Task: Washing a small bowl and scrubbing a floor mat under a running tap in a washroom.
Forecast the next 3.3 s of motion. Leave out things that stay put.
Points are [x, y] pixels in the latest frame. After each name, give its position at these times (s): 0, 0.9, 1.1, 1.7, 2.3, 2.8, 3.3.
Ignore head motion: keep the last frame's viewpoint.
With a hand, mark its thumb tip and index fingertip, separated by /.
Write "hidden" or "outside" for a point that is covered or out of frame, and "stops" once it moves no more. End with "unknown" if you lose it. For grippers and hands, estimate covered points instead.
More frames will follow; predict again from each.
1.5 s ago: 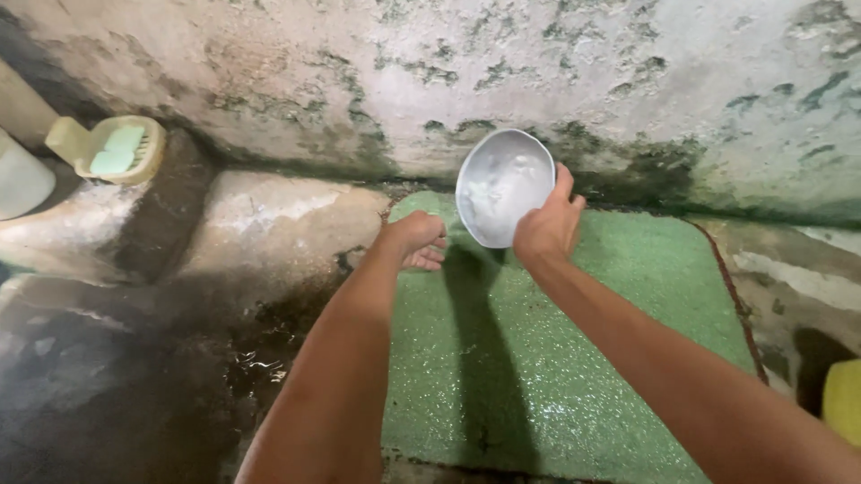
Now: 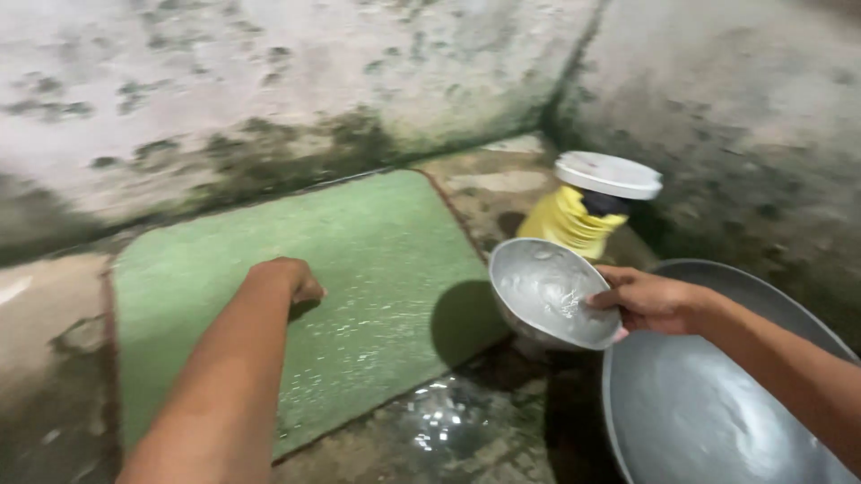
small metal bowl: [553, 294] [770, 358] [744, 396] [701, 388] [702, 347] [647, 275] [491, 264]
left hand: [329, 291]/[306, 251] [360, 277]/[339, 260] [361, 284]/[339, 272] [376, 279]/[350, 281] [393, 271]/[359, 278] [397, 261]/[367, 268] [451, 238]/[439, 253]
right hand: [585, 296]/[567, 278] [789, 404]/[772, 407] [803, 411]/[801, 405] [766, 376]/[766, 383] [756, 357]/[747, 367] [691, 275]/[680, 289] [527, 248]/[527, 262]

